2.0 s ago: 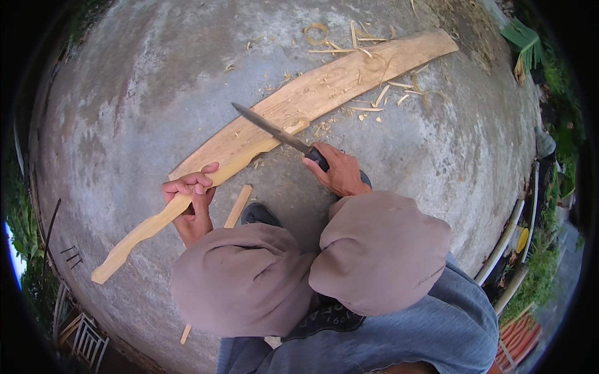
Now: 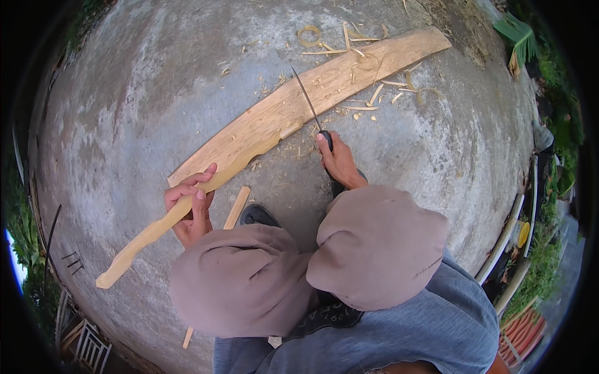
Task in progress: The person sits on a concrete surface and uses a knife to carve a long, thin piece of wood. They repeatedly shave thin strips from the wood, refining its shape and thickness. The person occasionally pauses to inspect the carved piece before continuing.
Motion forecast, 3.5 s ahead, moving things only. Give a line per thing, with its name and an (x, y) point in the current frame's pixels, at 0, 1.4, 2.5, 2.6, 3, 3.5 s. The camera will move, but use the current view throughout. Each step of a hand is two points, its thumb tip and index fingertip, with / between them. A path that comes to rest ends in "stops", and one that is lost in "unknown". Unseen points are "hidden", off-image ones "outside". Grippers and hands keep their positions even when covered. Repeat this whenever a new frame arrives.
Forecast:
wavy carved wooden stick: (206, 187) (203, 168) (368, 64) (356, 65) (353, 55) (345, 39)
left hand: (198, 188)/(187, 185) (189, 163)/(187, 162) (209, 205)/(214, 203) (188, 218)/(198, 215) (170, 303)/(158, 262) (210, 285)/(171, 258)
right hand: (316, 138)/(322, 138) (293, 166)/(294, 161) (372, 114)/(368, 125) (369, 116)/(366, 127) (360, 92)/(353, 106) (372, 102)/(369, 102)

